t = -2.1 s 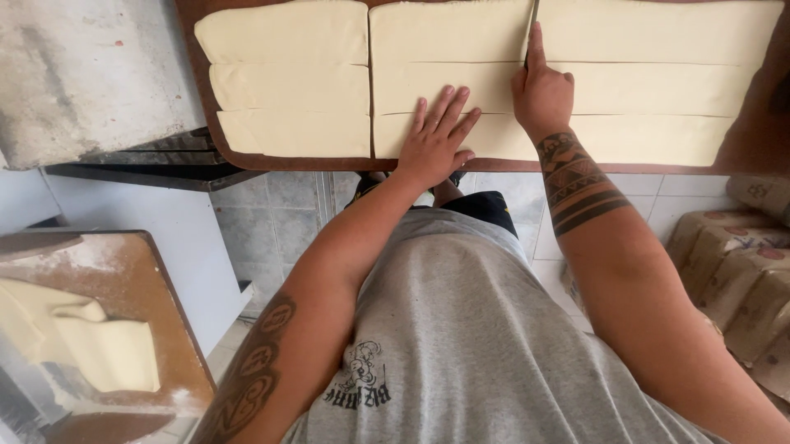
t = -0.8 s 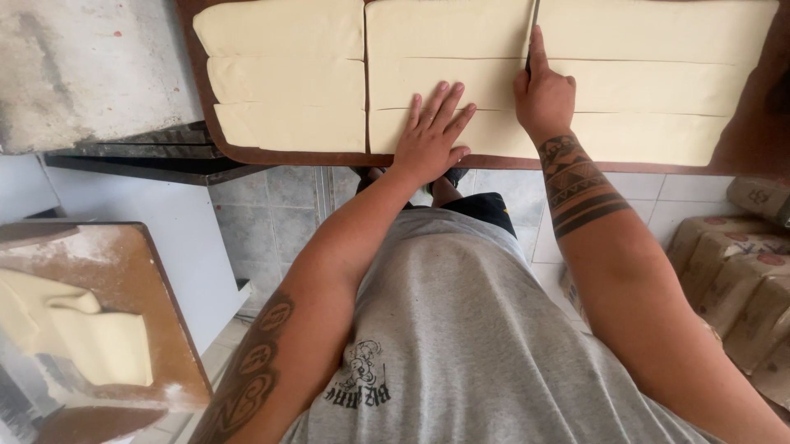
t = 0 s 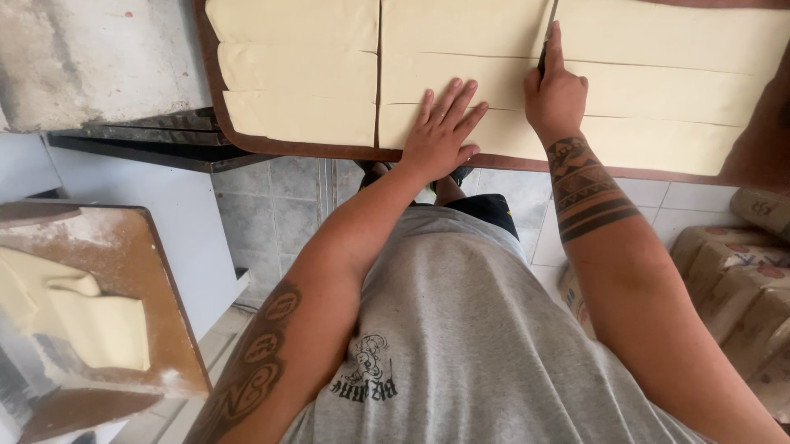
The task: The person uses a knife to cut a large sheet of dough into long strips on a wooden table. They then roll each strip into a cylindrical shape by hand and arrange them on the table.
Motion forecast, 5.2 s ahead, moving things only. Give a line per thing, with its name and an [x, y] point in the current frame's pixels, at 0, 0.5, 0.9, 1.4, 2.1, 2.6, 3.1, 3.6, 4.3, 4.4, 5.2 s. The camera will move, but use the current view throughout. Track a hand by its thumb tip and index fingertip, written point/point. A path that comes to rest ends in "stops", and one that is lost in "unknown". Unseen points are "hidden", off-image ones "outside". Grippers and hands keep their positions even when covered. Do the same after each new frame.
knife with dark handle: [551, 25] [560, 25] [569, 28] [571, 26] [573, 23] [568, 33] [555, 83] [527, 205] [661, 71] stops
pale dough strip: [463, 26] [463, 26] [463, 26] [463, 26] [463, 26] [463, 26] [463, 26] [463, 26] [473, 30] [471, 26] outside
left hand: [477, 148]/[486, 102] [477, 148]/[486, 102] [477, 148]/[487, 102] [478, 148]/[486, 102] [478, 148]/[487, 102] [509, 152]/[523, 109] [518, 148]/[531, 106] [519, 147]/[534, 104] [431, 38]/outside [427, 34]/outside outside
right hand: [539, 72]/[558, 23] [553, 68]/[567, 19] [559, 69]/[576, 22] [561, 67]/[579, 21] [566, 65]/[579, 20] [567, 50]/[577, 12] [545, 114]/[558, 80] [529, 239]/[530, 209] [562, 33]/[566, 9] [529, 32]/outside outside

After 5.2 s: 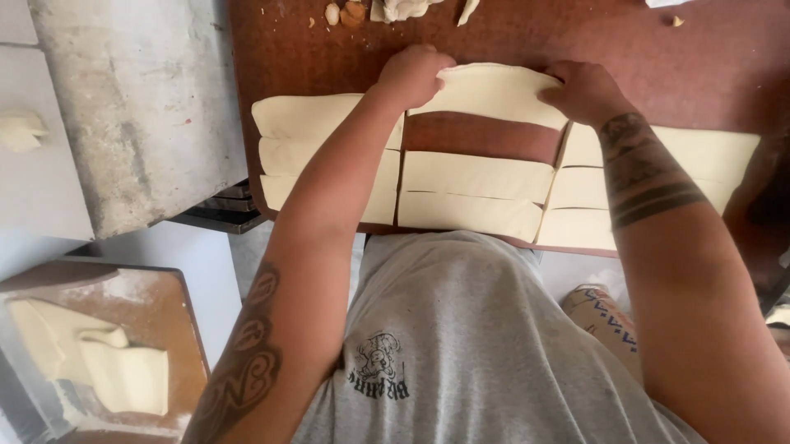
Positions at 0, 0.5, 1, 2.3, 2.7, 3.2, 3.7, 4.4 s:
pale dough strip: [491, 94] [491, 102] [494, 97] [530, 88] [553, 56] stops
pale dough strip: [476, 176] [476, 176] [476, 176] [476, 176] [476, 176] [475, 176] [490, 119] [489, 123]
left hand: [440, 82]/[453, 67] [434, 104]/[446, 89] [470, 139]/[488, 95] [457, 103]/[455, 80] [462, 49]/[451, 35] [435, 180]/[434, 165] [443, 111]/[456, 96] [462, 158]/[479, 121]
right hand: [544, 94]/[540, 83] [550, 127]/[536, 103] [470, 148]/[488, 97] [590, 103]/[614, 83] [620, 64]/[648, 65] [509, 192]/[519, 173] [531, 121]/[534, 103] [489, 151]/[508, 111]

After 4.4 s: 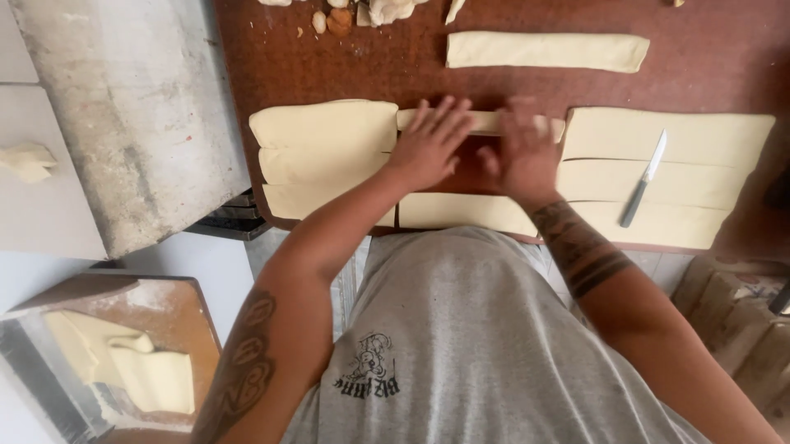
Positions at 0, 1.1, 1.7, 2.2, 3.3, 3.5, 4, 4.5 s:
pale dough strip: [483, 123] [491, 129] [486, 138] [490, 97] stops
pale dough strip: [468, 211] [468, 211] [468, 211] [468, 211] [471, 191] stops
left hand: [459, 159]/[474, 121] [462, 172]/[481, 133] [425, 153]/[428, 130] [419, 104]/[409, 83] [433, 181]/[442, 178] [429, 198]/[436, 191] [450, 221]/[466, 191] [442, 231]/[454, 196]
right hand: [485, 151]/[503, 110] [499, 163]/[517, 116] [533, 160]/[548, 139] [550, 105]/[582, 79] [514, 189]/[509, 183] [509, 218]/[503, 198] [454, 232]/[468, 191] [491, 219]/[513, 181]

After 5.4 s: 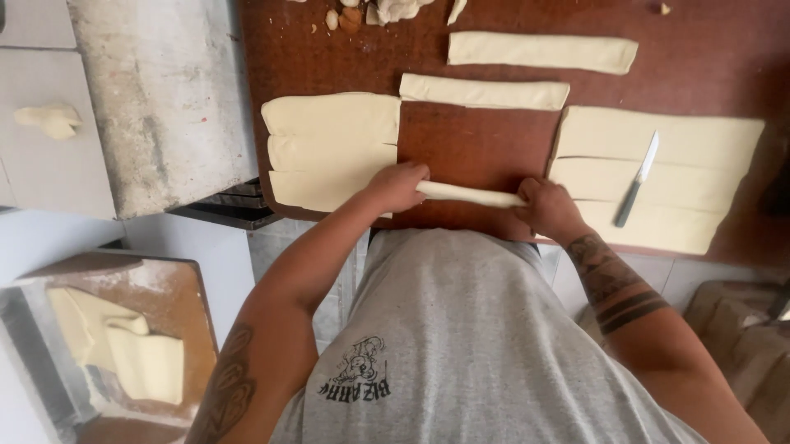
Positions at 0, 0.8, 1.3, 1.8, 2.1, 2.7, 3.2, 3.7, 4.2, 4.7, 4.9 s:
pale dough strip: [469, 194] [458, 140] stops
pale dough strip: [331, 115] [344, 113] [323, 118] [312, 87] [301, 95] [301, 95] [301, 94] [303, 97] [328, 108] [333, 69] [312, 68]
left hand: [426, 198]/[426, 181] [301, 122]/[286, 98] [304, 128]/[299, 113] [276, 79]/[280, 66] [257, 95]/[265, 89] [274, 137]/[262, 107] [301, 135]/[297, 101] [274, 108]/[266, 77] [270, 116]/[268, 103] [280, 79]/[274, 60] [261, 83]/[249, 54]
right hand: [510, 211]/[524, 195] [462, 140]/[462, 121] [353, 126]/[366, 106] [336, 79]/[344, 67] [344, 111]/[328, 94] [337, 135]/[342, 93] [309, 149]/[302, 98] [336, 115]/[344, 97] [369, 114]/[381, 95] [372, 64]/[386, 44] [355, 94]/[358, 45]

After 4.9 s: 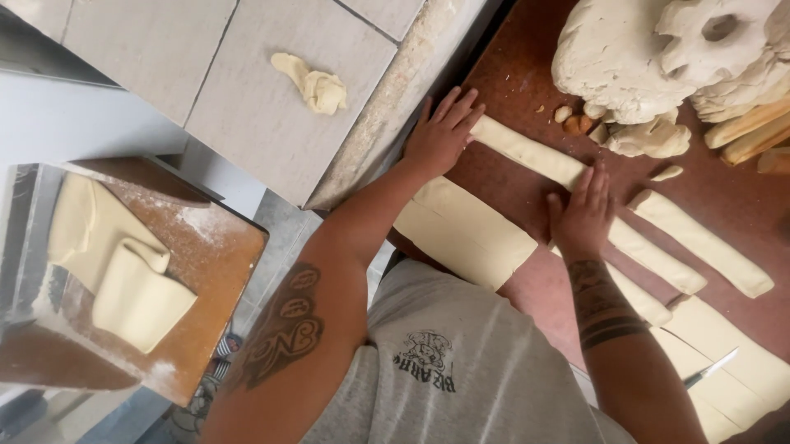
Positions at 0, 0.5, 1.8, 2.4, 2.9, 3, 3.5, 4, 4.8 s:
pale dough strip: [476, 217] [476, 217] [491, 196] [488, 193] [491, 196] [489, 198] [488, 198] [488, 198] [479, 197]
left hand: [470, 132]/[482, 105] [494, 166]/[497, 148] [455, 177]/[468, 170] [470, 222]/[490, 189] [456, 201]/[469, 167] [451, 211]/[461, 176] [460, 203]/[478, 180] [467, 197]/[485, 176] [434, 227]/[445, 204]
right hand: [552, 196]/[591, 166] [523, 187]/[534, 184] [528, 226]/[525, 209] [466, 237]/[490, 193] [493, 244]/[526, 206] [479, 255]/[522, 214] [513, 222]/[531, 218] [511, 222]/[519, 197] [502, 267]/[512, 251]

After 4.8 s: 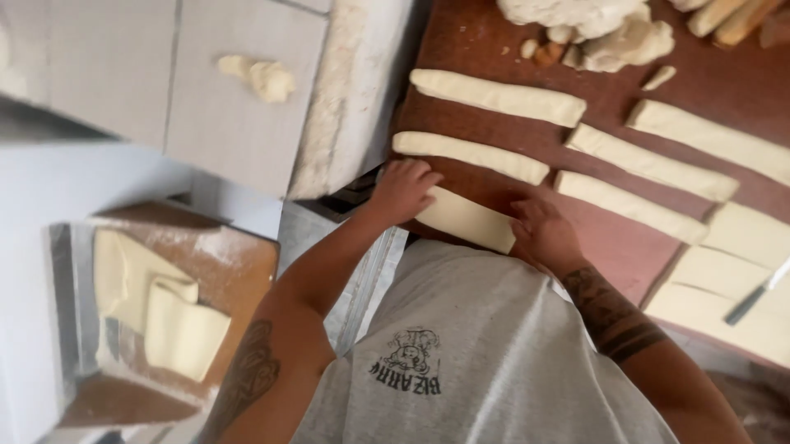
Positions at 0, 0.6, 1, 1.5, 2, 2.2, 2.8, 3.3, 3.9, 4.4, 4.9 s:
pale dough strip: [464, 218] [464, 214] [460, 224] [461, 225] [462, 221] [462, 219] [459, 220] [462, 218] [462, 195] stops
left hand: [434, 199]/[438, 172] [434, 203]/[443, 189] [429, 212]/[440, 210] [425, 238]/[437, 220] [436, 230]/[425, 224] [446, 252]/[463, 221] [422, 248]/[439, 223] [417, 222]/[421, 192] [414, 193]/[402, 172] [407, 181]/[390, 164] [456, 201]/[456, 176]
right hand: [511, 220]/[517, 202] [502, 213]/[504, 197] [513, 227]/[492, 215] [504, 243]/[490, 224] [491, 237]/[494, 224] [465, 263]/[461, 226] [493, 263]/[478, 229] [507, 234]/[520, 213] [514, 213]/[532, 209] [510, 210]/[534, 207] [641, 265]/[643, 269]

